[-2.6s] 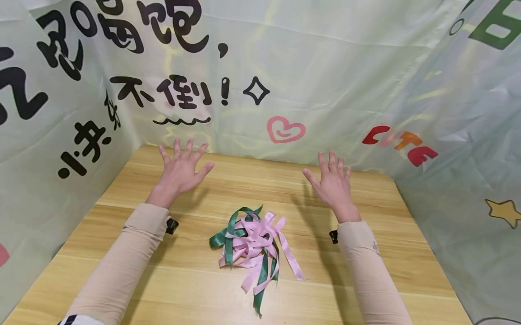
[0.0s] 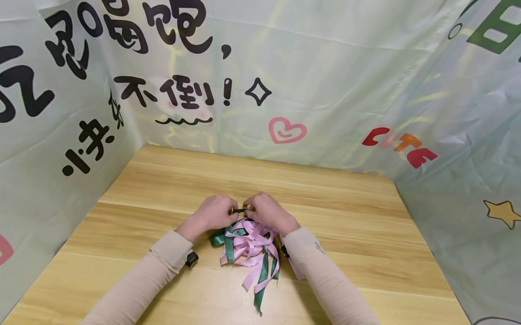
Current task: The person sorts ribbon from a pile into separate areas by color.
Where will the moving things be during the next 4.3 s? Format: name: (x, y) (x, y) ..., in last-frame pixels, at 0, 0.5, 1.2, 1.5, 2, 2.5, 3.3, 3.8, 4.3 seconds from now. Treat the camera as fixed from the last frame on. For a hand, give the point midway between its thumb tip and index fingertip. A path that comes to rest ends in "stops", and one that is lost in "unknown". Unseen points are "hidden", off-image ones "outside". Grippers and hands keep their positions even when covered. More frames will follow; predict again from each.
green satin ribbon: (240, 210) (242, 197) (248, 182) (251, 178) (258, 174) (262, 170) (264, 170) (265, 171) (264, 177)
left hand: (241, 216) (238, 201) (224, 183) (221, 179) (214, 173) (212, 165) (213, 164) stops
right hand: (248, 210) (256, 198) (280, 185) (289, 181) (306, 177) (318, 176) stops

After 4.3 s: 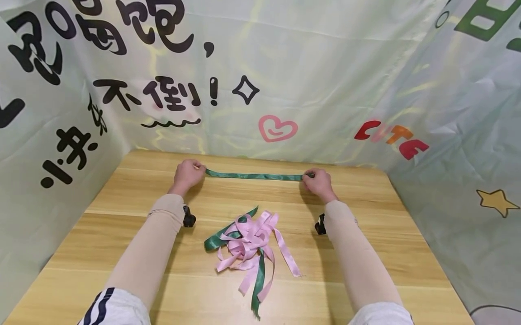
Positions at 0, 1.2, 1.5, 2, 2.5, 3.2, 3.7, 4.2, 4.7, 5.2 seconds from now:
green satin ribbon: (213, 241) (213, 241) (213, 241) (213, 241) (214, 242) (220, 232) (232, 206) (234, 200) (232, 191) (229, 187)
left hand: (207, 168) (225, 179) (236, 191) (245, 209) (246, 209) (248, 211) (249, 204) (248, 201) (234, 192) (219, 188)
right hand: (309, 176) (268, 193) (259, 202) (256, 213) (256, 216) (255, 203) (254, 199) (258, 199) (268, 192) (278, 188)

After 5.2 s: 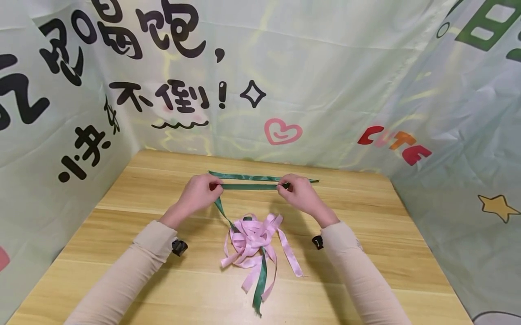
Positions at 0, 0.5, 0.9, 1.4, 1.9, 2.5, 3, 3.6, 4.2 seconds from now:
green satin ribbon: (234, 187) (237, 186) (247, 182) (252, 185) (256, 188) (259, 185) stops
left hand: (225, 188) (219, 188) (211, 185) (204, 186) (204, 188) (209, 185) (210, 182) (213, 180) (212, 172)
right hand: (282, 189) (291, 187) (298, 184) (308, 188) (316, 191) (317, 190) (315, 188) (317, 184) (311, 179)

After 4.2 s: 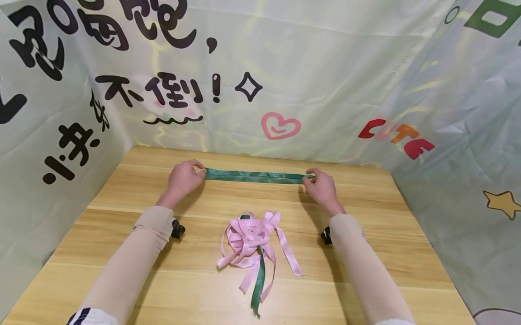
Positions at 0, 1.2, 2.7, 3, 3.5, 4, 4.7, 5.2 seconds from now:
green satin ribbon: (261, 268) (261, 268) (259, 255) (258, 254) (251, 229) (241, 204) (246, 191) (255, 183)
left hand: (207, 170) (246, 212) (250, 207) (252, 204) (247, 201) (246, 202) (235, 195) (217, 185)
right hand: (310, 175) (254, 214) (253, 210) (255, 207) (259, 197) (267, 191) (289, 182) (304, 180)

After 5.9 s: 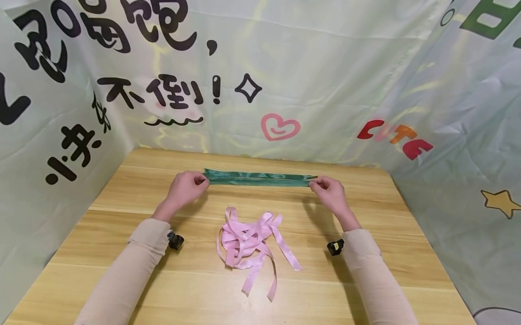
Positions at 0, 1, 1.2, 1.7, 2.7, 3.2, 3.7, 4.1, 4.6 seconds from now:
bunch of pink ribbons: (246, 240) (246, 240) (246, 240) (246, 240) (246, 240) (246, 240) (246, 240) (247, 246) (245, 255)
left hand: (211, 183) (214, 185) (215, 185) (215, 184) (213, 174) (234, 192) (246, 214) (251, 224) (257, 233)
right hand: (316, 186) (311, 186) (310, 186) (310, 185) (309, 180) (288, 194) (268, 220) (266, 231) (263, 238)

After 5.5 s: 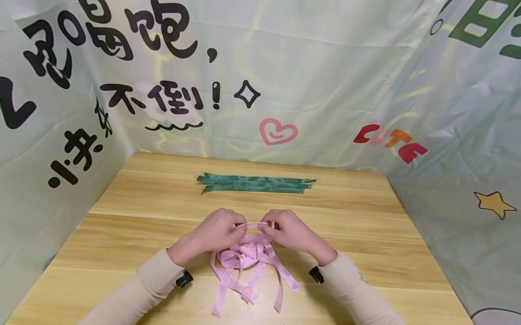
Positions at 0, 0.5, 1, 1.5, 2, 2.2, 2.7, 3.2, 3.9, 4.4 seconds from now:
pink satin ribbon: (253, 224) (249, 220) (249, 209) (249, 204) (249, 203) (250, 203) (251, 205) (252, 207) (253, 213) (253, 214)
left hand: (246, 233) (233, 221) (225, 215) (211, 209) (195, 208) (194, 207) (189, 208) (184, 206) (179, 211) (178, 212)
right hand: (263, 231) (270, 225) (280, 210) (291, 204) (304, 204) (311, 204) (325, 208) (330, 212) (333, 217) (331, 218)

